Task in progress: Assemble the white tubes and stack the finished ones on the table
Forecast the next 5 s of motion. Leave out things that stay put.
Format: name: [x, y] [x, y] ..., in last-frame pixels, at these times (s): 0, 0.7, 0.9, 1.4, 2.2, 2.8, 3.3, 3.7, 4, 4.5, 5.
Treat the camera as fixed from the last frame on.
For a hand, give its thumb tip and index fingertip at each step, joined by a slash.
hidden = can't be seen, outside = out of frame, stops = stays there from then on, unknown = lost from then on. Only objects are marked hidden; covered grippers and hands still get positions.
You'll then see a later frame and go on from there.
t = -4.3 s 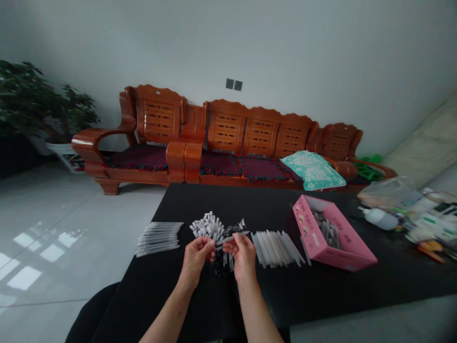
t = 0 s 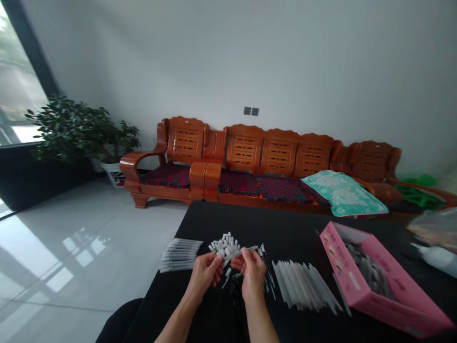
white tube (pen barrel): [237, 253] [241, 264] [242, 263] [242, 265] [245, 270] [246, 270] [271, 270] [269, 273] [266, 273] [261, 276] [234, 267]
small black pen tip: hidden hidden hidden hidden hidden hidden hidden hidden hidden [239, 274] [224, 258]
left hand: [224, 254]/[222, 267] [233, 268]/[227, 266] [228, 264]/[226, 275] [227, 269]/[226, 279] [233, 278]/[229, 282] [234, 280]/[231, 285] [232, 277]/[233, 275] [237, 282]/[238, 279] [235, 283]/[239, 278] [237, 274]/[239, 273] [223, 258]/[223, 255]
right hand: [244, 247]/[242, 252] [248, 257]/[248, 260] [247, 257]/[247, 262] [245, 258]/[244, 263] [248, 259]/[247, 268] [250, 261]/[249, 268] [273, 263]/[274, 268] [271, 267]/[271, 271] [268, 267]/[268, 270] [262, 267]/[263, 270] unknown

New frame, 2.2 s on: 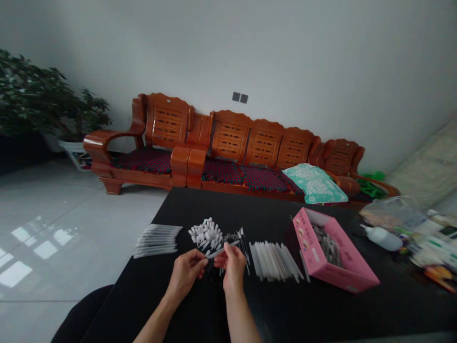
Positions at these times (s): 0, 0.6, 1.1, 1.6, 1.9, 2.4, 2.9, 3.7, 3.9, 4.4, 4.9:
white tube (pen barrel): [222, 251] [223, 251] [247, 250] [245, 253] [242, 253] [238, 256] [211, 249] [207, 250] [208, 250] [209, 250] [227, 250]
small black pen tip: hidden hidden hidden hidden hidden [217, 255] [202, 241] [199, 243] [200, 243] [202, 244] hidden
left hand: [210, 259]/[206, 262] [211, 260]/[208, 265] [210, 258]/[211, 256] [215, 262]/[216, 260] [213, 264]/[217, 259] [215, 255]/[217, 254] [201, 241]/[201, 238] [201, 240]/[202, 245] [202, 240]/[203, 243] [204, 239]/[204, 245] [209, 254]/[209, 256]
right hand: [226, 241]/[225, 249] [228, 242]/[227, 249] [249, 244]/[250, 248] [247, 247]/[247, 251] [245, 247]/[244, 250] [239, 248]/[240, 250] unknown

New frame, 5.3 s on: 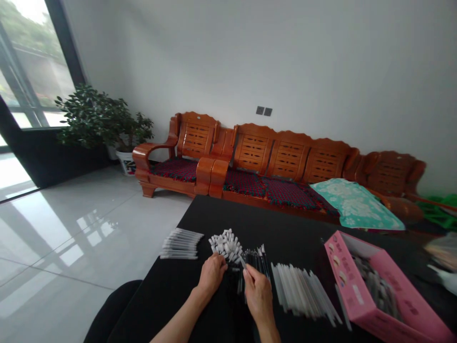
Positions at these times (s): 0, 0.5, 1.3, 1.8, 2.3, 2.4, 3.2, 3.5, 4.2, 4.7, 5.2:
white tube (pen barrel): [245, 266] [236, 263] [224, 261] [221, 261] [223, 265] [222, 265] [155, 262] [157, 265] [178, 258] stops
white tube (pen barrel): hidden hidden hidden hidden hidden hidden hidden hidden [272, 266] [263, 264] [265, 267]
left hand: [225, 267]/[227, 268] [220, 246]/[220, 244] [221, 250]/[222, 248] [219, 250]/[220, 248] [223, 259]/[221, 255] [224, 261]/[222, 256] [172, 256]/[168, 255] [169, 256]/[164, 256] [187, 257]/[186, 253] [222, 260]/[225, 256] [227, 250]/[229, 247]
right hand: [246, 269]/[243, 264] [236, 265]/[231, 260] [228, 267]/[224, 268] [225, 266]/[222, 272] [227, 270]/[222, 272] [227, 270]/[221, 274] [271, 276]/[267, 273] [289, 288]/[285, 289] [274, 275]/[273, 280] [260, 270]/[260, 268] [258, 271]/[259, 274]

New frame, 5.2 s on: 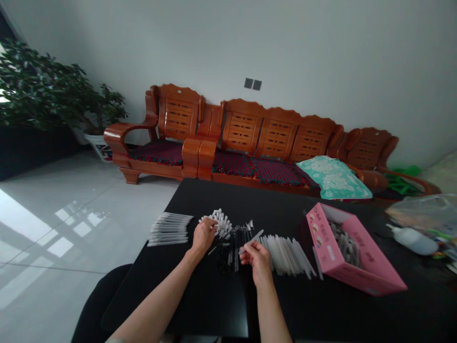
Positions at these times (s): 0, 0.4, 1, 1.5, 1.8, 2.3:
white tube (pen barrel): [252, 240] [254, 240] [255, 242] [256, 241] [248, 241] [241, 244]
thin black pen refill: hidden hidden hidden [223, 238] [215, 239] [208, 232]
left hand: [216, 228]/[219, 226] [232, 242]/[230, 241] [231, 239]/[229, 240] [227, 226]/[226, 232] [218, 227]/[215, 230] [210, 229]/[205, 230]
right hand: [245, 244]/[247, 246] [246, 243]/[249, 246] [248, 245]/[251, 248] [249, 243]/[250, 245] [241, 241]/[242, 240] [237, 243]/[238, 241]

